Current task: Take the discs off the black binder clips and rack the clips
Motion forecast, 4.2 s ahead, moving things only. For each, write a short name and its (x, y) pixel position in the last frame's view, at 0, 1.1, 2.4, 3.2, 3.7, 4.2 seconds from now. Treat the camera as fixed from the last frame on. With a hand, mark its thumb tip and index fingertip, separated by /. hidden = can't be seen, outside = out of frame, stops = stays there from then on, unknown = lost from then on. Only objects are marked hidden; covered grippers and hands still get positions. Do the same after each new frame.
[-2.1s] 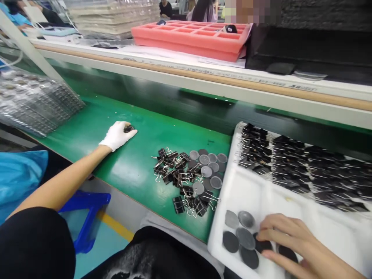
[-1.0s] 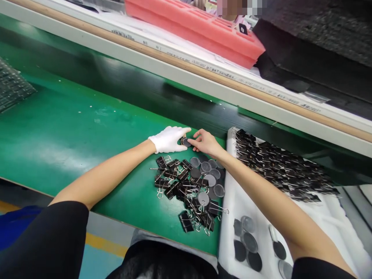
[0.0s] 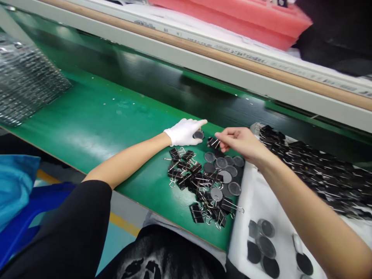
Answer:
black binder clip: (213, 143) (207, 138) (209, 137) (197, 133) (190, 131) (192, 132)
left hand: (200, 139)/(206, 122) (200, 140)/(206, 122) (204, 143)/(211, 123) (189, 129)/(199, 124) (196, 139)/(196, 128) (197, 140)/(197, 130)
right hand: (210, 133)/(218, 142) (209, 111)/(208, 117) (217, 113)/(215, 114) (206, 137)/(209, 146) (207, 131)/(215, 136) (210, 112)/(209, 116)

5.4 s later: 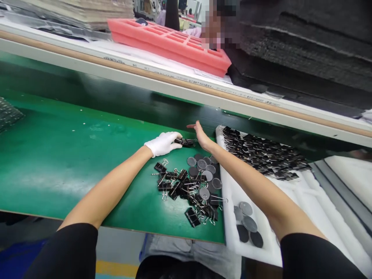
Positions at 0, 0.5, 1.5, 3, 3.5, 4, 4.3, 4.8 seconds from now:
small round watch case: hidden hidden hidden (86, 155) (60, 154) (110, 142) (175, 142) (184, 148)
gray plastic disc: hidden hidden (268, 211) (268, 211) (268, 211) (268, 211) (267, 208) (206, 153)
left hand: (180, 144)/(181, 138) (175, 127)/(173, 141) (176, 128)/(177, 134) (151, 150)/(152, 148) (72, 156)/(54, 154) (114, 147)/(97, 141) (170, 147)/(161, 137) (185, 153)/(179, 142)

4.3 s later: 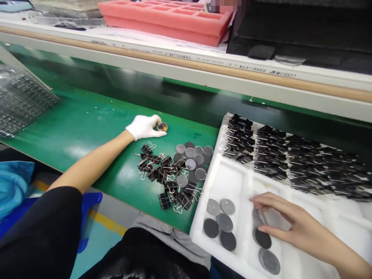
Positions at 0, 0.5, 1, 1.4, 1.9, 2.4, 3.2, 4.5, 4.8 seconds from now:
small round watch case: (162, 127) (168, 134) (165, 133) (166, 133) (167, 133) (165, 132) (162, 131) (170, 130) (167, 132)
gray plastic disc: (259, 215) (188, 140) (174, 133) (176, 133) (176, 132) (174, 132) (170, 132) (175, 132) (172, 134)
black binder clip: hidden hidden hidden hidden (186, 140) (182, 133) (184, 136) (181, 135) (173, 130)
left hand: (163, 133)/(157, 123) (177, 141)/(174, 130) (177, 142)/(175, 132) (179, 141)/(173, 130) (176, 139)/(176, 131) (176, 138)/(174, 130) (172, 137)/(172, 132) (176, 138)/(183, 129) (173, 127)/(180, 119)
right hand: (259, 224)/(250, 205) (191, 145)/(190, 138) (175, 138)/(175, 127) (174, 161)/(178, 157) (183, 138)/(184, 141) (179, 131)/(182, 129) (181, 109)/(186, 116) (188, 109)/(189, 111) (170, 141)/(170, 142)

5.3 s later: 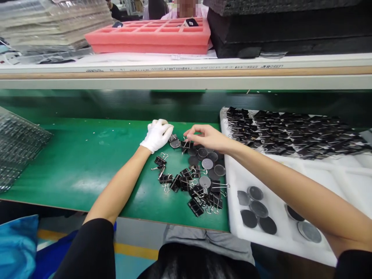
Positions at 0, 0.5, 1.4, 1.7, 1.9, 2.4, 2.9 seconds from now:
small round watch case: (175, 144) (176, 141) (179, 137) (178, 136) (179, 136) (182, 136) (182, 135)
gray plastic disc: (175, 143) (176, 140) (179, 136) (178, 136) (179, 136) (182, 135) (182, 134)
black binder clip: (186, 145) (184, 151) (187, 137) stops
left hand: (172, 130)/(173, 130) (175, 144)/(177, 133) (178, 142)/(174, 133) (178, 142)/(176, 132) (178, 141)/(176, 133) (182, 141)/(180, 132) (182, 138)/(180, 128)
right hand: (184, 139)/(189, 142) (182, 144)/(187, 145) (188, 129)/(196, 140) (182, 112)/(187, 113) (183, 114)/(187, 113) (189, 114)/(189, 112) (194, 110)/(189, 114)

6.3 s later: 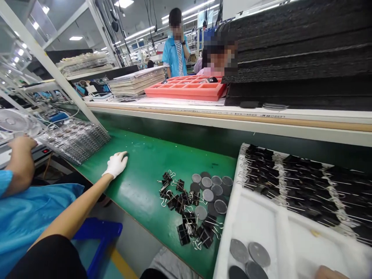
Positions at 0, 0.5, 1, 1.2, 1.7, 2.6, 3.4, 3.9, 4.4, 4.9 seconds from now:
small round watch case: (124, 157) (185, 161) (184, 162) (184, 161) (187, 163) (187, 163) (185, 161) (183, 161) (183, 161) (186, 163)
dark gray plastic disc: hidden (326, 259) (196, 165) (193, 163) (197, 160) (193, 164) (190, 163) (190, 162) (190, 162) (192, 165)
left hand: (128, 157)/(127, 153) (192, 168)/(194, 148) (192, 168)/(193, 149) (192, 169)/(195, 150) (194, 170)/(196, 151) (193, 168)/(196, 152) (192, 166)/(194, 151) (191, 166)/(193, 149) (191, 166)/(193, 149) (194, 169)/(196, 150)

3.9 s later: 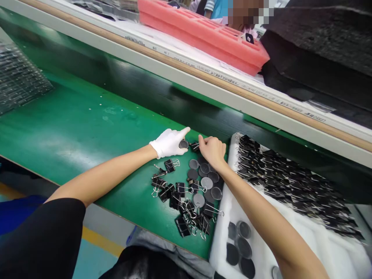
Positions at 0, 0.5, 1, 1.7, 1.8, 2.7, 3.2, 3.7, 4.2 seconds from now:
small round watch case: (184, 145) (184, 145) (186, 149) (185, 145) (185, 145) (180, 146) (186, 146) (188, 147) (191, 149)
dark gray plastic disc: (184, 144) (184, 144) (186, 148) (185, 144) (185, 145) (180, 145) (186, 145) (188, 147) (191, 148)
black binder clip: (195, 147) (193, 148) (193, 150) (191, 144) (182, 139) (174, 143) (180, 145) (183, 146) (187, 148)
left hand: (185, 149)/(190, 129) (185, 149)/(190, 129) (188, 153)/(194, 131) (188, 148)/(189, 127) (186, 145)/(185, 124) (181, 155)/(186, 136) (186, 152)/(182, 142) (188, 153)/(184, 142) (192, 155)/(187, 144)
right hand: (199, 137)/(201, 151) (197, 125)/(198, 131) (202, 128)/(200, 128) (199, 127)/(200, 127) (183, 142)/(188, 145) (194, 139)/(203, 148) (197, 123)/(195, 127) (204, 126)/(199, 128) (204, 126)/(200, 127)

